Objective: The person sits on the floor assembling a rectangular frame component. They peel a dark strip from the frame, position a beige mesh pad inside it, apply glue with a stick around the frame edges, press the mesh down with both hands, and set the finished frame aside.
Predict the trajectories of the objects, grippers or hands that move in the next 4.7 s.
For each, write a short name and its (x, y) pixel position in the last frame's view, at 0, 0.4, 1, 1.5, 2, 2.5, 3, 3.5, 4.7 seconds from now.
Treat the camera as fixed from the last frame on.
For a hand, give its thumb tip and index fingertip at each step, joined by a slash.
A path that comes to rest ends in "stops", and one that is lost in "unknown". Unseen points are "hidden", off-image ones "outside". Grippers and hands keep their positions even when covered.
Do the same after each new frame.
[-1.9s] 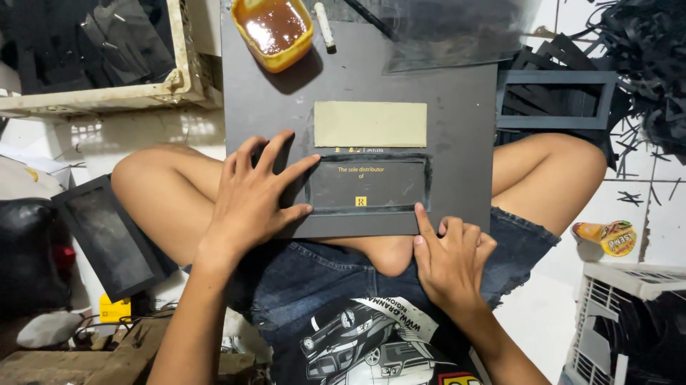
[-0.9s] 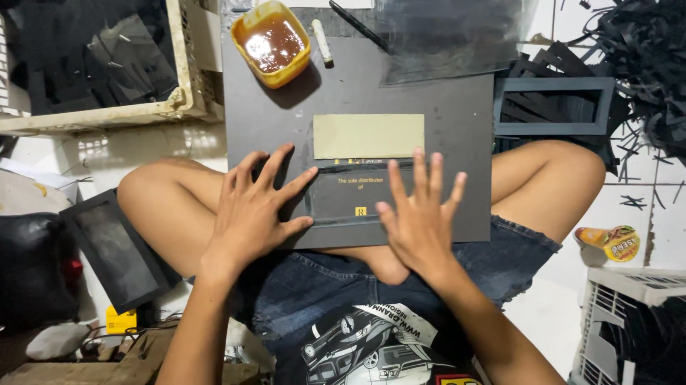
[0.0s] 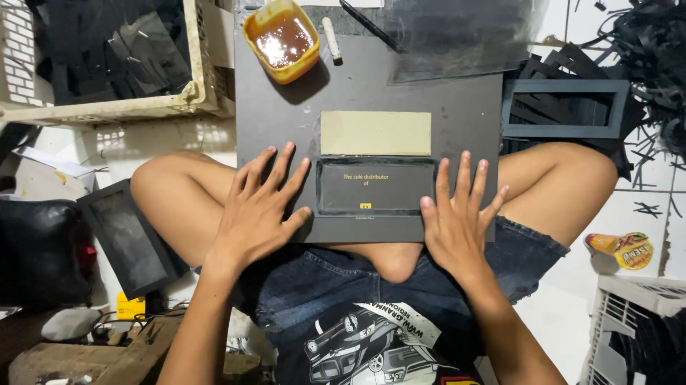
left hand: (308, 212)/(307, 164) (327, 195)/(325, 155) (328, 192)/(329, 158) (323, 184)/(332, 156) (332, 177)/(329, 150) (310, 204)/(321, 216) (316, 180)/(326, 164) (360, 185)/(359, 162) (315, 164)/(311, 154)
right hand: (425, 199)/(442, 161) (414, 195)/(439, 161) (379, 193)/(377, 161) (448, 185)/(457, 164) (433, 183)/(444, 151) (463, 214)/(445, 210) (438, 183)/(433, 172) (405, 183)/(399, 163) (329, 230)/(314, 211)

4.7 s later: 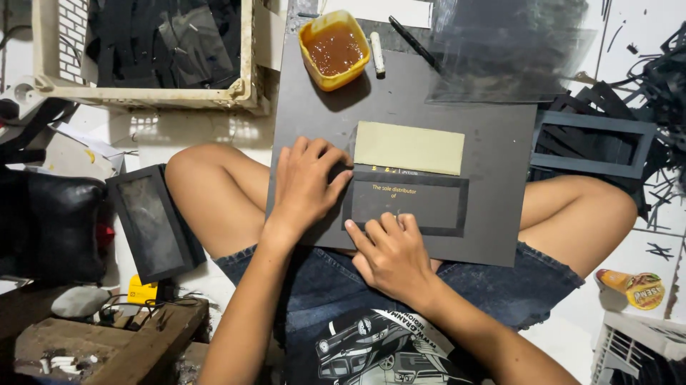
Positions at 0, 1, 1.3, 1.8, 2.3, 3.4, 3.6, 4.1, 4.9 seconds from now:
black rectangular frame with clear film window: (406, 203) (406, 203) (406, 203) (406, 203) (406, 203) (406, 203) (406, 203) (405, 204) (413, 241)
left hand: (349, 176)/(347, 166) (345, 223)/(358, 177) (366, 202)/(378, 178) (445, 199)/(469, 177) (445, 186)/(467, 177) (350, 193)/(360, 181) (350, 191)/(350, 158) (351, 196)/(354, 167) (379, 255)/(385, 244)
right hand: (358, 244)/(345, 224) (476, 264)/(459, 236) (484, 250)/(479, 226) (474, 246)/(462, 219) (478, 262)/(464, 240) (472, 208)/(464, 188) (474, 206)/(484, 185) (460, 209)/(473, 183) (475, 216)/(474, 175)

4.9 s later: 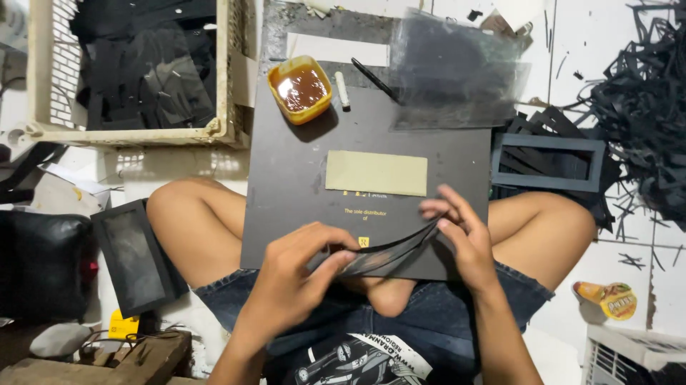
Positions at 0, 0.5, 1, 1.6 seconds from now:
black rectangular frame with clear film window: (386, 251) (266, 214) (135, 251) (153, 247)
left hand: (347, 257)/(352, 247) (186, 248)/(178, 231) (128, 312)/(119, 320) (144, 309)/(123, 311)
right hand: (442, 226)/(439, 190) (313, 195)/(307, 180) (102, 207)/(97, 203) (138, 198)/(131, 198)

